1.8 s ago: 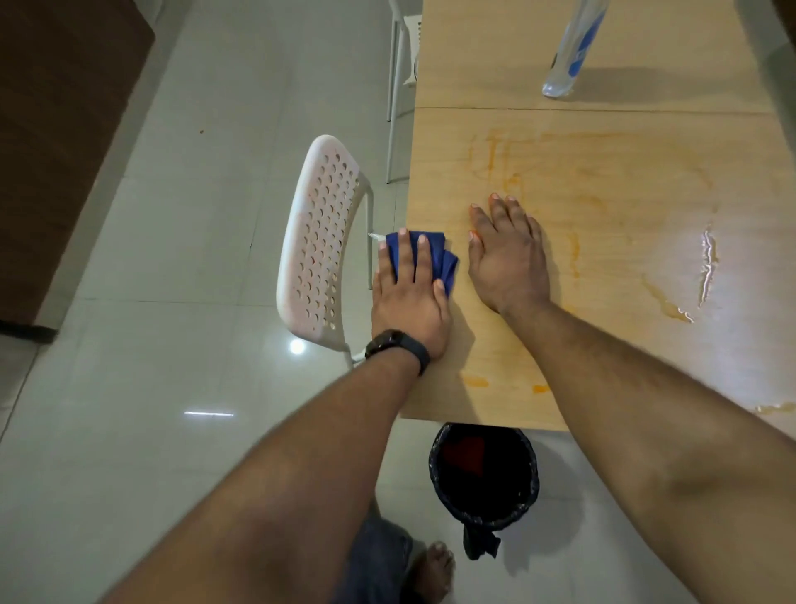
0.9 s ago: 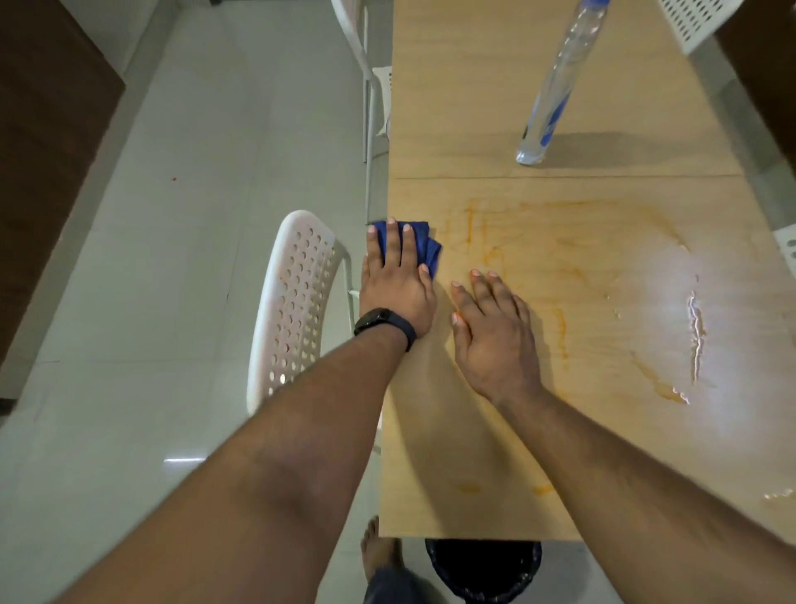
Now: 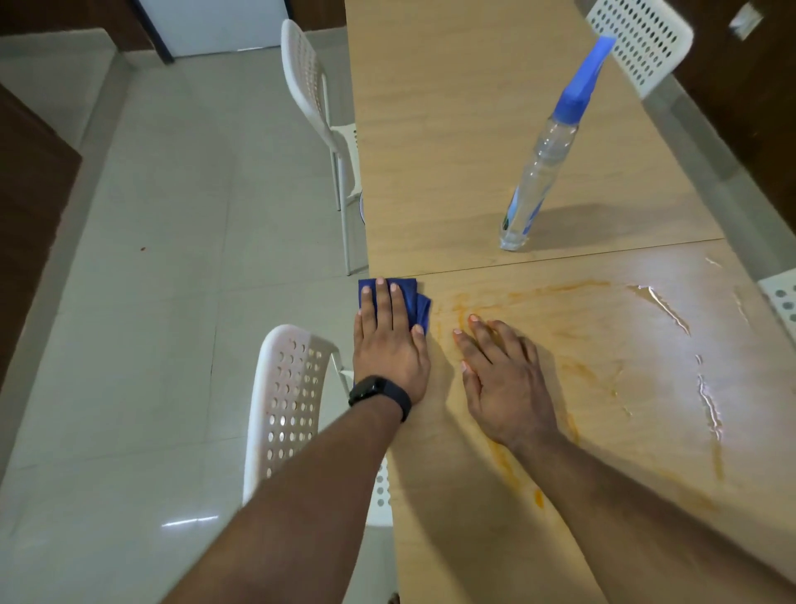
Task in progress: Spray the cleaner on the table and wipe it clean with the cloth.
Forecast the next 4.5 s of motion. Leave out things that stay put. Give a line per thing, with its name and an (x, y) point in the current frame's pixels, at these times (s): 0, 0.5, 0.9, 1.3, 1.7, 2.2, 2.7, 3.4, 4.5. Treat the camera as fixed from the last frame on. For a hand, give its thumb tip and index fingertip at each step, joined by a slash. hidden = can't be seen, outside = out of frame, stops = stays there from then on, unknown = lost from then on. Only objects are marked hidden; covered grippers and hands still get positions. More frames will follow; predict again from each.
folded blue cloth: (393, 316) (405, 335) (395, 307) (401, 339) (409, 370) (410, 363) (433, 472) (441, 523) (437, 534)
left hand: (412, 325)/(389, 288) (435, 338)/(411, 297) (422, 305)/(399, 269) (429, 344)/(411, 301) (439, 379)/(421, 332) (440, 367)/(417, 323) (443, 465)/(440, 410) (457, 516)/(433, 457) (460, 527)/(421, 473)
right hand: (469, 363)/(465, 330) (470, 362)/(465, 330) (471, 362)/(468, 329) (477, 358)/(478, 324) (478, 357)/(479, 324) (481, 363)/(477, 332) (523, 464)/(506, 420) (514, 461)/(504, 412) (512, 461)/(507, 415)

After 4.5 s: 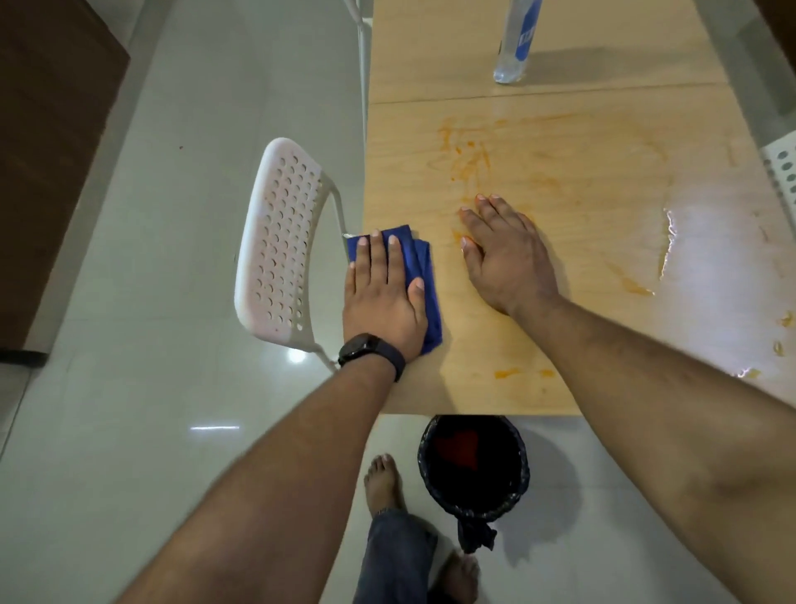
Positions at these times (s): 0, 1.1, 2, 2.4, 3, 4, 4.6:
folded blue cloth: (394, 289) (402, 358) (404, 245) (412, 142) (419, 132) (421, 225) (443, 259)
left hand: (413, 278)/(388, 241) (419, 346)/(396, 299) (417, 229)/(396, 193) (424, 127)/(406, 99) (436, 120)/(426, 89) (438, 219)/(428, 179) (460, 251)/(450, 209)
right hand: (467, 236)/(471, 207) (526, 316)/(522, 289) (494, 213)/(497, 188) (495, 163)/(497, 146) stops

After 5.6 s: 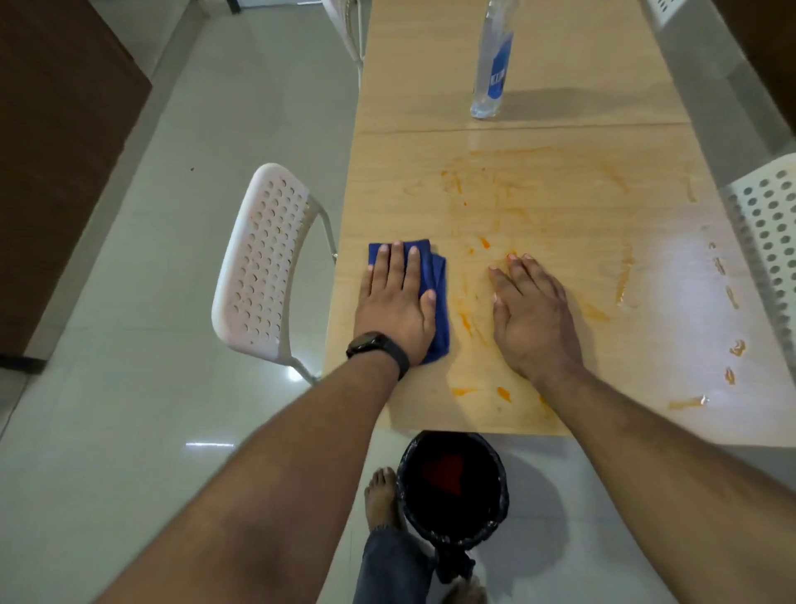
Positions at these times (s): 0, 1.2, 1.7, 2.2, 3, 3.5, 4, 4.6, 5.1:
folded blue cloth: (408, 299) (422, 397) (443, 397) (438, 380) (554, 398) (604, 411) (618, 412) (642, 417) (686, 421)
left hand: (423, 290)/(405, 251) (432, 400)/(433, 347) (454, 411)/(470, 358) (474, 325)/(504, 295) (491, 329)/(521, 289) (605, 324)/(633, 287) (627, 321)/(657, 279) (685, 324)/(700, 280) (685, 324)/(701, 280)
right hand: (500, 294)/(499, 268) (503, 295)/(500, 268) (522, 306)/(527, 278) (435, 366)/(491, 356) (552, 375)/(614, 401) (603, 389)/(670, 413) (607, 391)/(687, 411) (630, 389)/(711, 419) (678, 397)/(758, 432)

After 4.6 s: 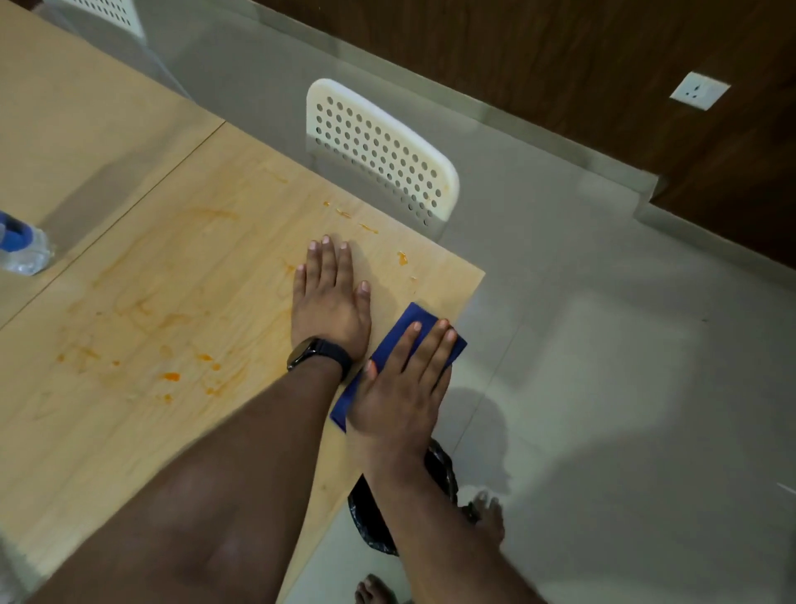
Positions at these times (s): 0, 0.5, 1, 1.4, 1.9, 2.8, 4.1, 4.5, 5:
folded blue cloth: (399, 371) (422, 338) (439, 310) (422, 349) (458, 309) (435, 273) (326, 203) (324, 200) (291, 183)
left hand: (359, 280)/(336, 241) (359, 280)/(336, 241) (356, 280)/(336, 240) (355, 281)/(332, 242) (355, 276)/(314, 238) (351, 266)/(298, 244) (268, 221)/(221, 197) (240, 213)/(191, 194) (235, 214)/(189, 196)
right hand: (376, 361)/(427, 327) (404, 330)/(453, 302) (425, 300)/(471, 277) (409, 338)/(447, 301) (437, 316)/(444, 266) (418, 278)/(404, 230) (302, 206)/(288, 165) (303, 208)/(283, 169) (271, 191)/(246, 159)

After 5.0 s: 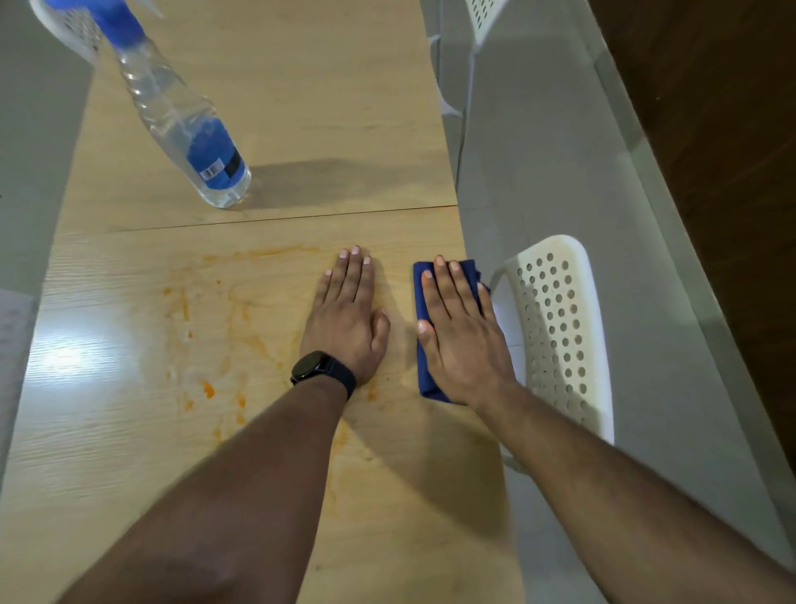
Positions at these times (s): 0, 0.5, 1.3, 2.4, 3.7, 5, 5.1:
folded blue cloth: (448, 328) (442, 302) (449, 367) (417, 457) (384, 492) (373, 344) (394, 312)
left hand: (379, 307)/(363, 257) (377, 305)/(362, 257) (376, 303)/(363, 255) (318, 388)/(302, 335) (307, 373)/(292, 322) (277, 313)/(261, 267) (277, 313)/(261, 268)
right hand: (425, 319)/(435, 271) (418, 295)/(427, 246) (424, 364)/(427, 310) (388, 447)/(399, 390) (357, 484)/(363, 424) (346, 343)/(342, 291) (367, 305)/(371, 258)

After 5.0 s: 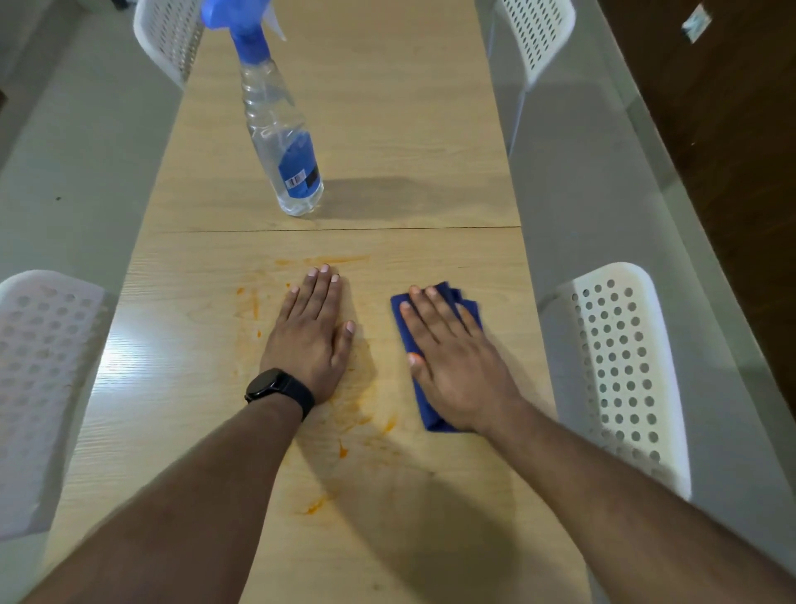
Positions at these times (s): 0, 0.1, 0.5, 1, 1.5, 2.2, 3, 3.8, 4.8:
folded blue cloth: (440, 355) (460, 325) (399, 345) (408, 380) (438, 480) (373, 443) (328, 362) (353, 352) (264, 460)
left hand: (346, 318)/(332, 273) (346, 318)/(331, 273) (339, 321)/(329, 275) (336, 330)/(329, 284) (296, 427)/(293, 370) (286, 414)/(284, 358) (271, 338)/(261, 292) (262, 337)/(256, 290) (201, 427)/(201, 370)
right hand: (413, 352)/(412, 300) (434, 317)/(439, 271) (370, 340)/(378, 288) (376, 372)/(389, 319) (407, 464)/(426, 406) (336, 429)/(362, 374) (301, 356)/(308, 304) (330, 349)/(329, 299) (235, 454)/(246, 392)

